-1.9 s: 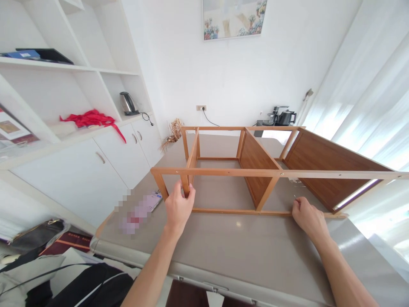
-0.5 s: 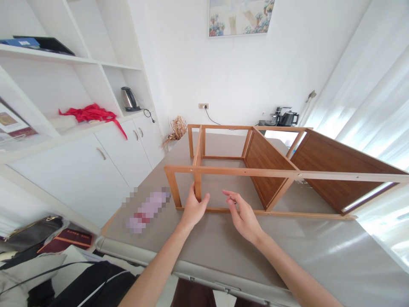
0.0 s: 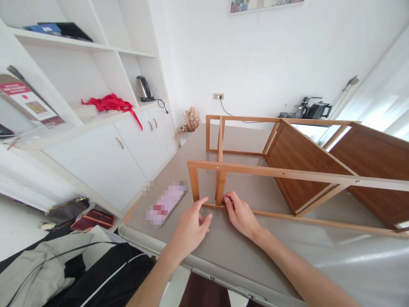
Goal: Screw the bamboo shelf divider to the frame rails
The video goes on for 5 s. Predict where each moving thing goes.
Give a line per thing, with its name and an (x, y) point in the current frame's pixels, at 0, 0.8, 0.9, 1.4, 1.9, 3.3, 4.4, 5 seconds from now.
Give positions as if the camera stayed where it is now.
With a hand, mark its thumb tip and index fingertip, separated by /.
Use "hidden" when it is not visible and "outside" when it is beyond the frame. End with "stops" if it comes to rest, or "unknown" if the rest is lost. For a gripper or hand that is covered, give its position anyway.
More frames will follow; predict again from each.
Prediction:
small metal screw: hidden hidden hidden hidden hidden hidden (206, 156) (219, 164)
left hand: (208, 214)/(208, 200) (210, 215)/(215, 200) (201, 228)/(210, 221) (179, 176)/(182, 178) (181, 180)/(182, 179) (188, 157)/(186, 158) (204, 159)/(215, 160) (214, 169)/(221, 173)
right hand: (228, 200)/(225, 202) (226, 205)/(222, 204) (228, 205)/(223, 201) (231, 206)/(226, 203) (231, 205)/(227, 203) (235, 203)/(231, 203) (242, 158)/(237, 151) (244, 162)/(237, 150)

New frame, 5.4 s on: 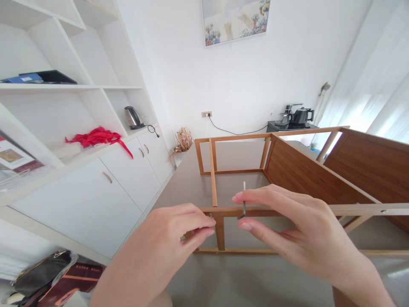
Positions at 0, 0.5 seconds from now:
left hand: (206, 228)/(214, 233) (203, 220)/(200, 226)
right hand: (245, 224)/(241, 203) (244, 212)/(235, 209)

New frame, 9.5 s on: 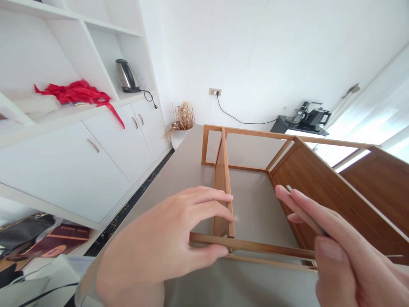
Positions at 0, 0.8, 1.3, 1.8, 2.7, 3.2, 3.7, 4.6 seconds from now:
bamboo shelf divider panel: (223, 183) (229, 195) (230, 195) (229, 204) (233, 199) (233, 198) (233, 199) (233, 205)
metal hex key: (305, 211) (277, 258) (255, 296) (256, 271) (262, 245) (271, 289) (246, 278) (238, 278)
small metal screw: (231, 252) (231, 252) (231, 252) (231, 252) (231, 260) (232, 258) (231, 254) (233, 264)
left hand: (221, 248)/(233, 224) (219, 247)/(233, 233) (221, 248)/(234, 227) (223, 251)/(238, 226) (221, 255)/(239, 223) (219, 265)/(236, 224) (227, 260)/(233, 225) (223, 255)/(238, 271)

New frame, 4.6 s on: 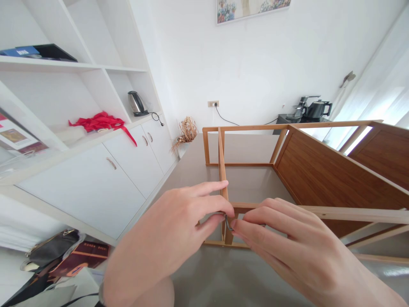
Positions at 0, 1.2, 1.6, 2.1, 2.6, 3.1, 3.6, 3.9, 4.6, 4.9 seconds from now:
metal hex key: (229, 226) (226, 225) (222, 223) (219, 245) (228, 228) (229, 225) stops
left hand: (217, 211)/(231, 224) (218, 208)/(233, 220) (215, 208)/(232, 220) (218, 207)/(231, 220) (215, 209)/(233, 221) (215, 210)/(235, 222) (216, 210)/(233, 222) (216, 208)/(235, 220) (218, 209)/(232, 195) (216, 209)/(232, 193)
right hand: (255, 235)/(241, 239) (238, 233)/(245, 251) (229, 235)/(229, 245) (226, 259)/(234, 274) (258, 238)/(242, 240) (257, 237)/(240, 236) (254, 237)/(239, 239) (248, 238)/(242, 243) (242, 236)/(239, 243) (241, 234)/(236, 236)

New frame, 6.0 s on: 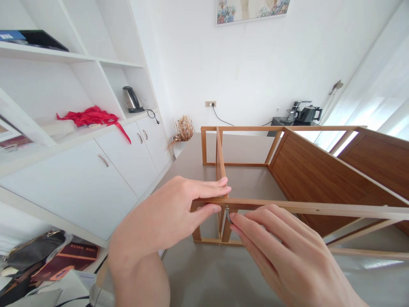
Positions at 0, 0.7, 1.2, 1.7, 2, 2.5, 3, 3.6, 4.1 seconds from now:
right hand: (252, 233)/(236, 227) (236, 229)/(231, 234) (246, 238)/(231, 235) (257, 230)/(236, 221) (261, 230)/(236, 220) (251, 232)/(239, 230) (235, 236)/(231, 243) (262, 229)/(239, 222) (264, 231)/(236, 220)

